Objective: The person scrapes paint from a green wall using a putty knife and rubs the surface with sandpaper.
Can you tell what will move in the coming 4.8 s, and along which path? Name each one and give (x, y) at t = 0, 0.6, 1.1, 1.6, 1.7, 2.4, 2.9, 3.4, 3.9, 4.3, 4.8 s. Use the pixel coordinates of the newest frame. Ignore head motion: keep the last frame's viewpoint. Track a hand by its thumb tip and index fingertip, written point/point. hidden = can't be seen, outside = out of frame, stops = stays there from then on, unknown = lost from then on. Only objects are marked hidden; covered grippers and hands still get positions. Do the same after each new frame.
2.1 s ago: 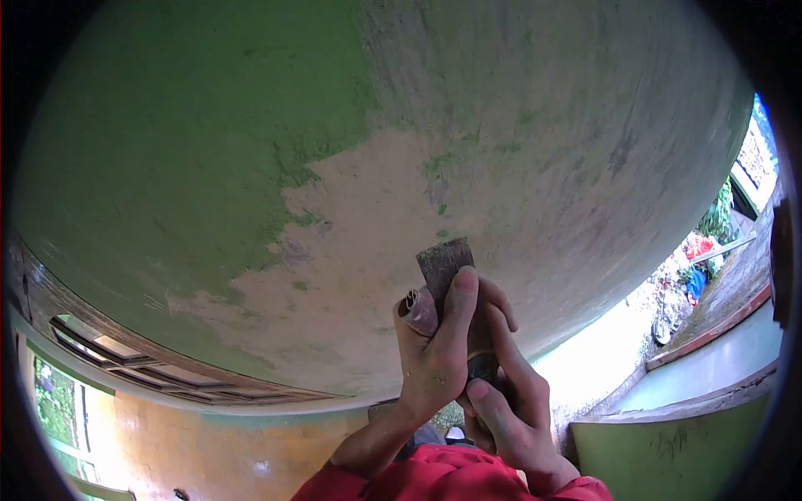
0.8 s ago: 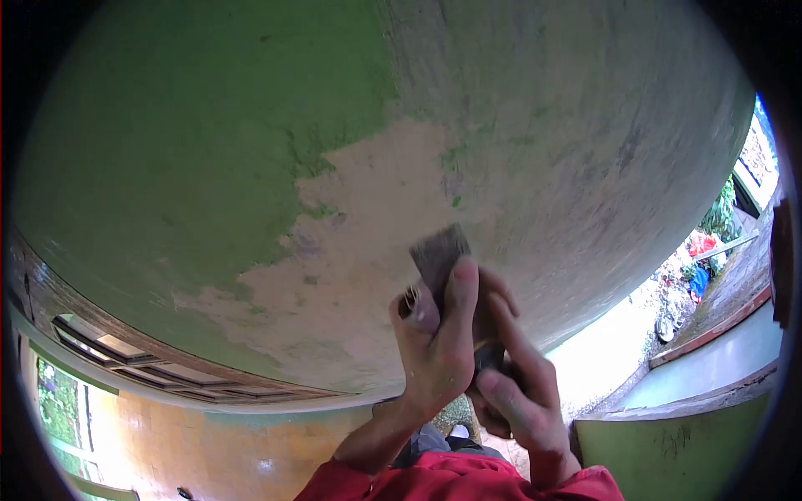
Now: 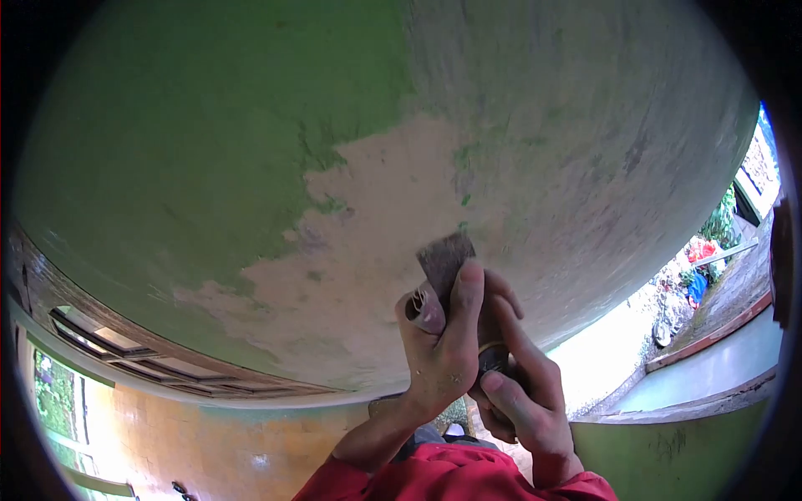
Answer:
metal putty knife: (447, 267) (456, 258) (448, 244) (523, 409) (527, 433) (329, 385) (314, 366) (312, 375) stops
rolled piece of sandpaper: (425, 308) (437, 301) (429, 288) (346, 354) (336, 362) (292, 394) (287, 374) (283, 377) (275, 376) (278, 375) (281, 375)
left hand: (472, 266)/(501, 297) (477, 255)/(507, 282) (470, 239)/(506, 273) (395, 424)/(385, 432) (376, 455)/(369, 463) (301, 382)/(319, 373) (289, 358)/(315, 376) (287, 359)/(313, 376) (275, 359)/(300, 381) (279, 355)/(302, 377) (283, 357)/(308, 379)
right hand: (490, 378)/(487, 304) (507, 377)/(497, 301) (498, 362)/(495, 283) (523, 417)/(516, 396) (533, 435)/(522, 421) (347, 420)/(336, 376) (325, 403)/(324, 398) (323, 403)/(324, 403) (317, 400)/(323, 378) (316, 402)/(315, 392) (313, 406)/(313, 402)

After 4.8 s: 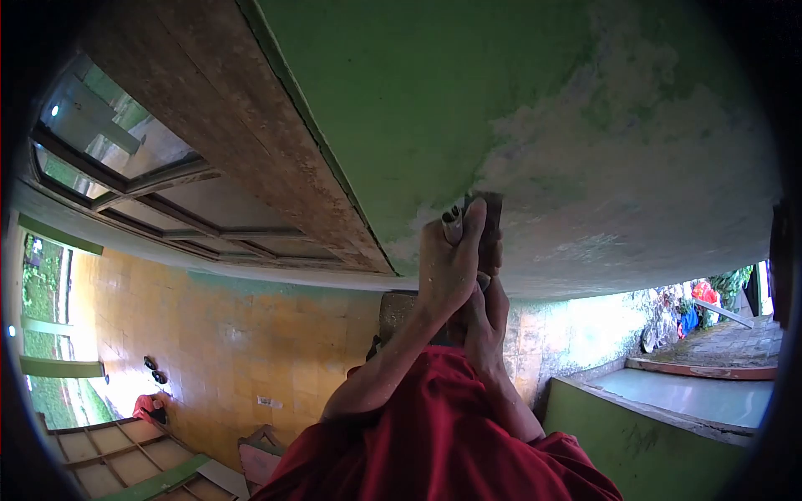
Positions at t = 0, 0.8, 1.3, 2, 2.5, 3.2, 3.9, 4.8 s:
metal putty knife: (490, 230) (493, 226) (492, 231) (494, 219) (502, 208) (522, 207) (529, 187) (567, 162)
rolled piece of sandpaper: (452, 225) (454, 219) (454, 224) (454, 215) (456, 200) (473, 205) (477, 184) (505, 150)
left hand: (477, 198)/(492, 239) (479, 197)/(494, 239) (483, 199)/(496, 241) (481, 189)/(494, 233) (487, 178)/(500, 227) (513, 187)/(524, 227) (517, 163)/(527, 198) (559, 120)/(565, 172)
right hand: (475, 278)/(465, 273) (475, 278)/(464, 280) (472, 282)/(461, 282) (474, 271)/(463, 274) (482, 264)/(468, 271) (499, 286)/(491, 265) (507, 270)/(497, 237) (532, 257)/(532, 204)

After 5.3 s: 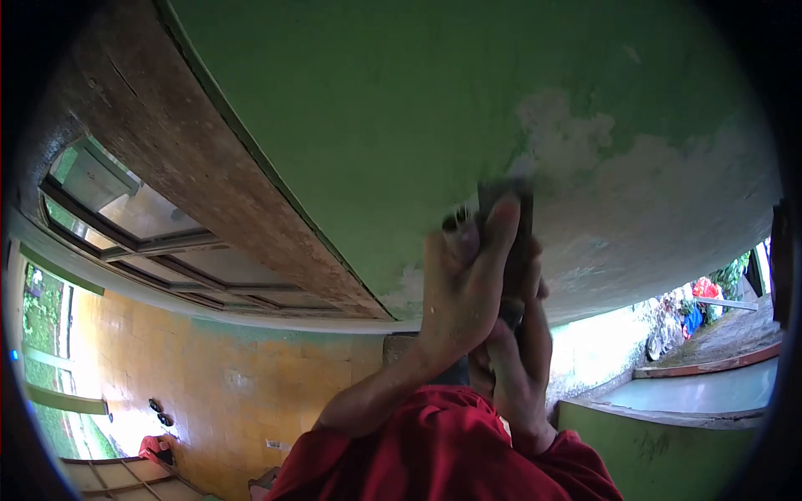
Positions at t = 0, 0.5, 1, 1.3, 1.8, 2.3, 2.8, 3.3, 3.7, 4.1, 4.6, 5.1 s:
metal putty knife: (523, 230) (519, 234) (517, 246) (514, 243) (522, 235) (526, 235) (534, 230) (545, 223) (546, 218) (539, 229) (543, 228) (551, 216)
rolled piece of sandpaper: (461, 234) (457, 237) (460, 248) (457, 245) (463, 231) (467, 230) (475, 227) (484, 221) (482, 215) (480, 232) (481, 228) (487, 212)
left hand: (507, 201)/(521, 233) (502, 199)/(523, 248) (504, 217)/(519, 254) (502, 207)/(516, 239) (509, 209)/(521, 242) (511, 206)/(523, 247) (520, 205)/(530, 246) (531, 202)/(540, 242) (530, 188)/(541, 242) (534, 185)/(544, 235) (534, 185)/(546, 238) (537, 182)/(551, 232)
right hand: (494, 323)/(504, 266) (488, 321)/(488, 285) (487, 331)/(484, 295) (489, 329)/(485, 290) (492, 325)/(486, 291) (493, 324)/(488, 294) (498, 324)/(503, 271) (508, 323)/(507, 275) (512, 315)/(508, 266) (511, 325)/(508, 272) (512, 320)/(505, 274) (520, 322)/(507, 284)

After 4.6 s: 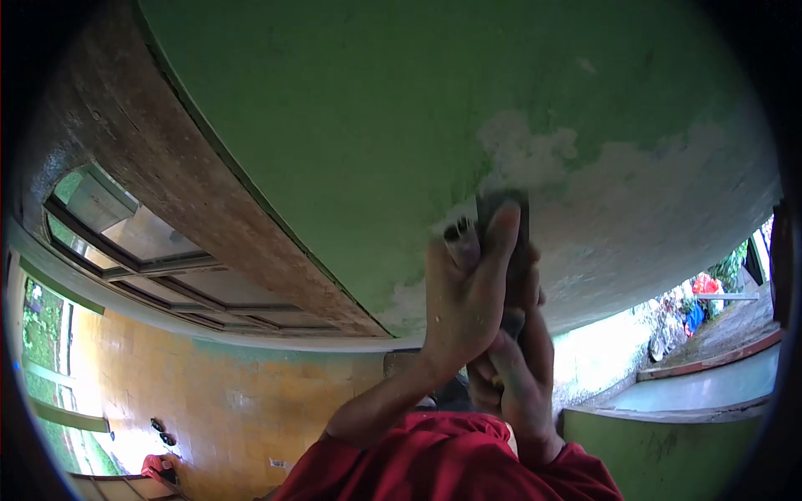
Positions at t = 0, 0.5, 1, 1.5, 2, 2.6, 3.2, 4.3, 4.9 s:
metal putty knife: (521, 239) (528, 227) (532, 216) (537, 209) (531, 229) (536, 207) (527, 242) (535, 229) (534, 233)
rolled piece of sandpaper: (461, 243) (465, 228) (466, 215) (466, 203) (468, 219) (468, 200) (468, 236) (470, 211) (473, 221)
left hand: (510, 199)/(524, 249) (511, 196)/(528, 242) (515, 193)/(530, 242) (522, 183)/(531, 228) (523, 185)/(531, 228) (521, 178)/(534, 220) (519, 195)/(530, 236) (526, 193)/(534, 238) (526, 180)/(538, 240)
right hand: (496, 329)/(489, 286) (503, 330)/(491, 295) (505, 321)/(495, 276) (507, 326)/(497, 280) (508, 325)/(502, 264) (510, 316)/(500, 259) (508, 330)/(502, 275) (510, 324)/(506, 265) (514, 319)/(514, 258)

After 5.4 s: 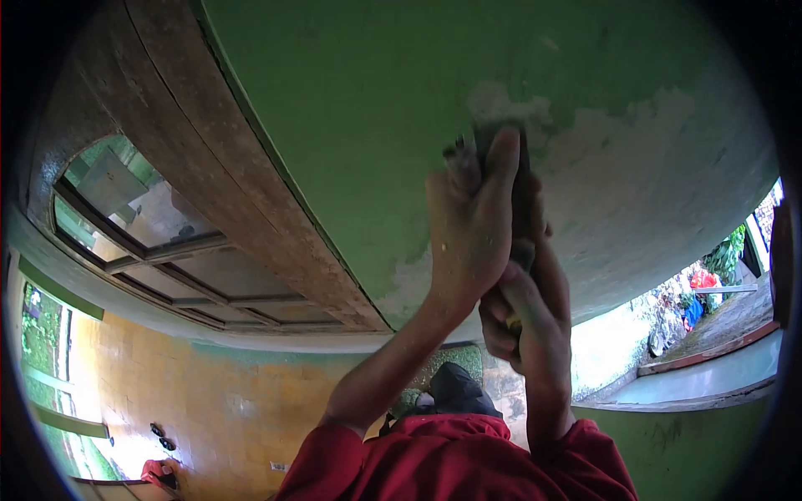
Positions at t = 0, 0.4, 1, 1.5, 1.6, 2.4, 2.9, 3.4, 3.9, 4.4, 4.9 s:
metal putty knife: (523, 179) (518, 195) (522, 187) (523, 187) (521, 187) (526, 174) (498, 374) (487, 299) (542, 239) (551, 237) (537, 233)
rolled piece of sandpaper: (462, 165) (462, 182) (461, 172) (464, 170) (462, 170) (464, 151) (360, 394) (417, 336) (544, 292) (564, 280) (553, 277)
left hand: (508, 136)/(521, 184) (507, 152)/(519, 196) (507, 139)/(524, 190) (512, 130)/(527, 182) (508, 139)/(523, 188) (513, 137)/(529, 184) (372, 387)/(371, 397) (428, 311)/(415, 280) (555, 261)/(516, 205) (562, 248)/(520, 196) (550, 242)/(505, 191)
right hand: (508, 271)/(501, 223) (505, 275)/(502, 226) (505, 271)/(495, 228) (508, 265)/(498, 226) (507, 269)/(498, 227) (514, 266)/(502, 230) (507, 394)/(506, 368) (513, 348)/(499, 295) (576, 288)/(549, 244) (586, 285)/(553, 237) (577, 283)/(542, 235)

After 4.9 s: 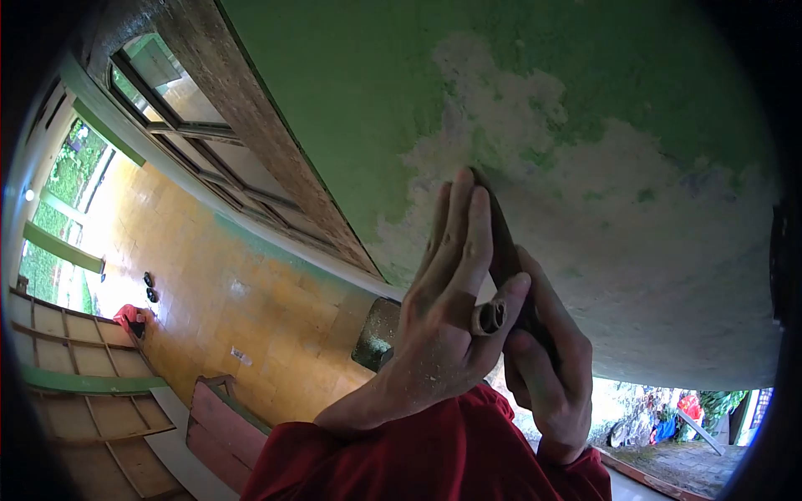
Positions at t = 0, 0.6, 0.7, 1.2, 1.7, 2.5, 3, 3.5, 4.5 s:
metal putty knife: (505, 258) (514, 266) (515, 263) (519, 271) (515, 271) (519, 270) (512, 261) stops
rolled piece of sandpaper: (487, 318) (493, 329) (498, 330) (506, 330) (498, 331) (507, 327) stops
left hand: (514, 277)/(481, 189) (517, 285)/(484, 191) (524, 291)/(494, 198) (533, 299)/(502, 202) (528, 299)/(497, 199) (535, 295)/(505, 200) (527, 295)/(495, 196) unknown
right hand: (521, 343)/(518, 264) (513, 338)/(515, 263) (511, 334)/(514, 259) (525, 355)/(528, 277) (524, 356)/(529, 275) (523, 358)/(524, 275) (516, 355)/(516, 271) (508, 341)/(509, 258) (509, 337)/(514, 261)

